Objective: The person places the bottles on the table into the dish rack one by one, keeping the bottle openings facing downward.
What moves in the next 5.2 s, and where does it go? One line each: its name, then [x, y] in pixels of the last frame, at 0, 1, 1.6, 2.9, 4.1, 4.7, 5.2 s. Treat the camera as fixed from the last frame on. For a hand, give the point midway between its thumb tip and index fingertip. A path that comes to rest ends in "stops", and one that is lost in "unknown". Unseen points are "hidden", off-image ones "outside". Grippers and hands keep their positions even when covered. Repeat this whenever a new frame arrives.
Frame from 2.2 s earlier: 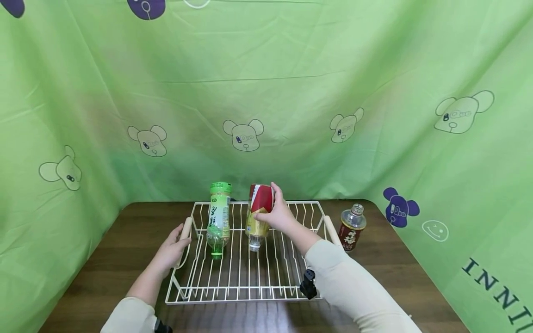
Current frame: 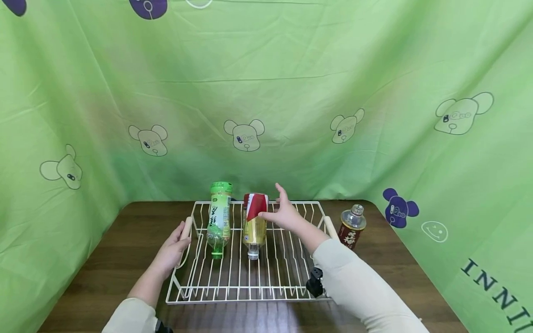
maroon labeled plastic bottle: [351, 229] [351, 229] [351, 229] [352, 229] [353, 230] [358, 229] [360, 220]
right hand: [283, 198] [366, 192] [379, 215] [371, 224] [371, 226] [377, 223] [379, 214]

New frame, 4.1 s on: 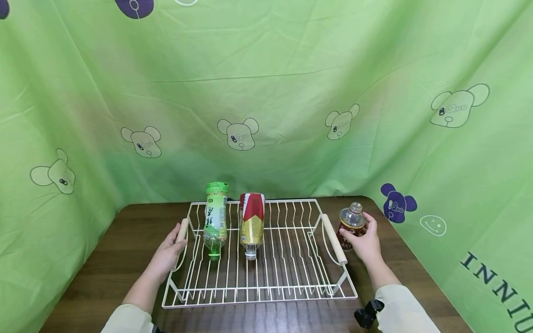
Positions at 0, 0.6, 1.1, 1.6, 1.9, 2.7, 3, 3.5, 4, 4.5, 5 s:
maroon labeled plastic bottle: [351, 227] [355, 226] [357, 218] [352, 210] [344, 207] [313, 213] [304, 216] [294, 222] [285, 230] [276, 239] [269, 245]
right hand: [369, 222] [374, 219] [376, 210] [370, 198] [362, 196] [327, 203] [317, 207] [304, 215] [293, 225] [282, 235] [276, 243]

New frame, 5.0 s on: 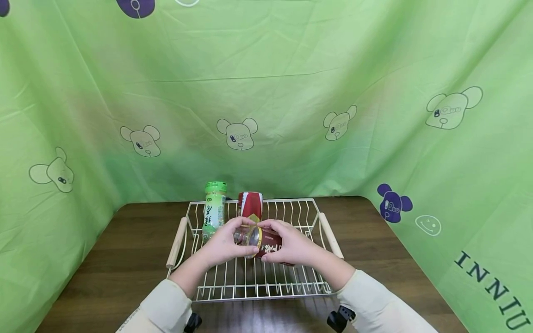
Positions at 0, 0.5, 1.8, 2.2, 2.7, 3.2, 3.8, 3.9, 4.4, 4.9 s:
maroon labeled plastic bottle: [266, 243] [265, 244] [250, 225] [249, 220] [253, 219] [260, 225] [264, 225] [265, 224] [268, 223] [277, 216]
left hand: [271, 236] [270, 241] [247, 226] [245, 223] [250, 226] [265, 236] [270, 238] [270, 238] [267, 236] [225, 220]
right hand: [273, 242] [271, 243] [298, 223] [295, 226] [295, 221] [294, 214] [292, 213] [292, 213] [295, 209] [304, 201]

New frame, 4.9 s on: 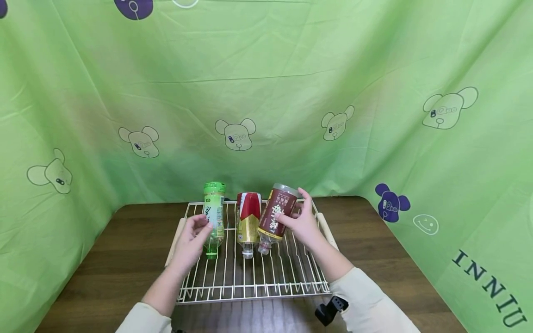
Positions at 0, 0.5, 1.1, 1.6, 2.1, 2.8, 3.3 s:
left hand: [224, 220] [189, 223] [194, 231] stops

